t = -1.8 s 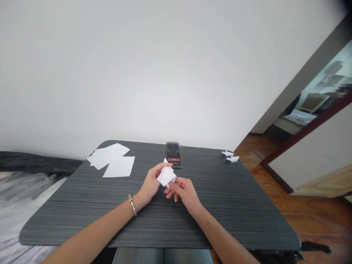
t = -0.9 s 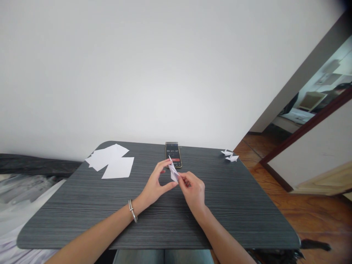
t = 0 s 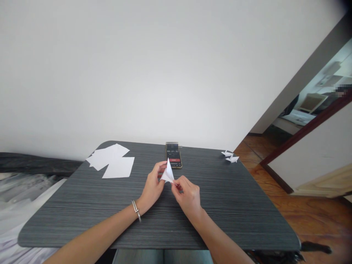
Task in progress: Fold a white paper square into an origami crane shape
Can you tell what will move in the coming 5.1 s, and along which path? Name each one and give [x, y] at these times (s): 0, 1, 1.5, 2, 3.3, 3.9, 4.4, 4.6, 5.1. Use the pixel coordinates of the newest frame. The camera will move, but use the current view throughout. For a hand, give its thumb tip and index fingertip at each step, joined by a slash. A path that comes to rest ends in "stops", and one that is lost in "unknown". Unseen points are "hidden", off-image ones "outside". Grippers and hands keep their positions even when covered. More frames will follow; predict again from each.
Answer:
left hand: [165, 177]/[169, 163] [159, 180]/[171, 170] [172, 179]/[174, 164] [169, 177]/[173, 166] [169, 176]/[172, 172] [170, 176]/[172, 170] stops
right hand: [176, 183]/[174, 188] [166, 183]/[169, 174] [174, 178]/[172, 172] [174, 180]/[172, 171] [173, 181]/[173, 180] [175, 180]/[174, 180] [178, 178]/[176, 177] stops

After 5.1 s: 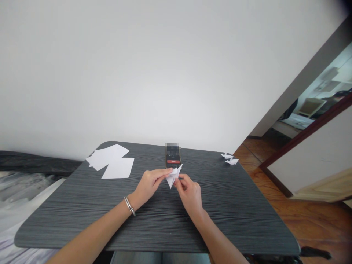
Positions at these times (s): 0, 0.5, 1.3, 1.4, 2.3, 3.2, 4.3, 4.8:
partly folded white origami paper: [174, 176] [173, 183] [169, 184] [169, 184] [172, 179] [173, 180] [169, 179] [168, 175]
left hand: [167, 176]/[173, 170] [171, 183]/[178, 180] [170, 180]/[174, 174] [171, 180]/[175, 173] [168, 181]/[176, 177] [170, 180]/[174, 168] [168, 180]/[171, 175] [164, 176]/[167, 174]
right hand: [178, 179]/[175, 179] [177, 180]/[175, 188] [173, 183]/[171, 189] [173, 183]/[171, 189] [178, 179]/[175, 183] [177, 178]/[177, 177] [175, 185]/[173, 180] [172, 186]/[170, 177]

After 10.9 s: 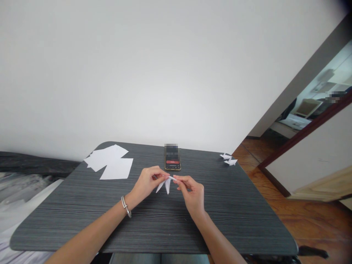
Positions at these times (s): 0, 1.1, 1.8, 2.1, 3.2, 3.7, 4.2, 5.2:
left hand: [168, 176]/[170, 177] [172, 181]/[174, 179] [172, 182]/[176, 177] [172, 182]/[175, 180] [173, 179]/[169, 173] stops
right hand: [177, 181]/[174, 180] [176, 181]/[175, 178] [175, 182]/[175, 180] [175, 183]/[175, 182] [176, 179]/[179, 177] [173, 181]/[174, 177] [168, 186]/[170, 184] [169, 185]/[171, 193]

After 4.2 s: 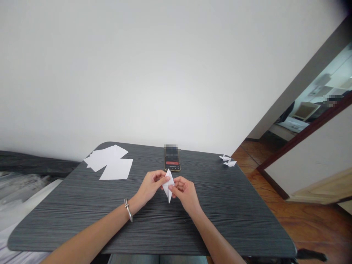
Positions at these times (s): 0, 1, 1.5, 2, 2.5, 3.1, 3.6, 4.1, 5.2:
left hand: [171, 177]/[169, 182] [170, 178]/[169, 184] [173, 186]/[174, 173] [173, 181]/[172, 176] [172, 179]/[171, 176] [175, 184]/[173, 175] [175, 185]/[173, 176] [175, 185]/[173, 181] [174, 182]/[172, 185]
right hand: [168, 187]/[170, 185] [169, 186]/[171, 193] [175, 180]/[174, 188] [172, 181]/[173, 186] [173, 181]/[174, 182] [173, 181]/[174, 183] [174, 180]/[172, 183] [171, 184]/[171, 183] [174, 180]/[177, 189]

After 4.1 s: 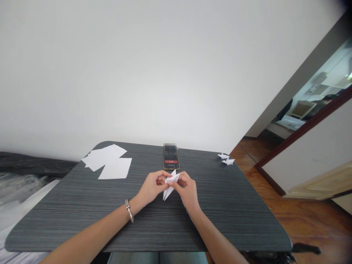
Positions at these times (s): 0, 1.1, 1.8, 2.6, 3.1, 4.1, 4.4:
left hand: [174, 184]/[172, 179] [173, 180]/[171, 183] [174, 181]/[170, 186] [173, 182]/[169, 185] [172, 182]/[168, 185] [174, 183]/[171, 188] [174, 180]/[171, 188]
right hand: [169, 182]/[170, 182] [172, 178]/[176, 188] [175, 178]/[176, 186] [177, 177]/[174, 179] [179, 175]/[175, 176] [179, 175]/[176, 179] [176, 177]/[175, 178]

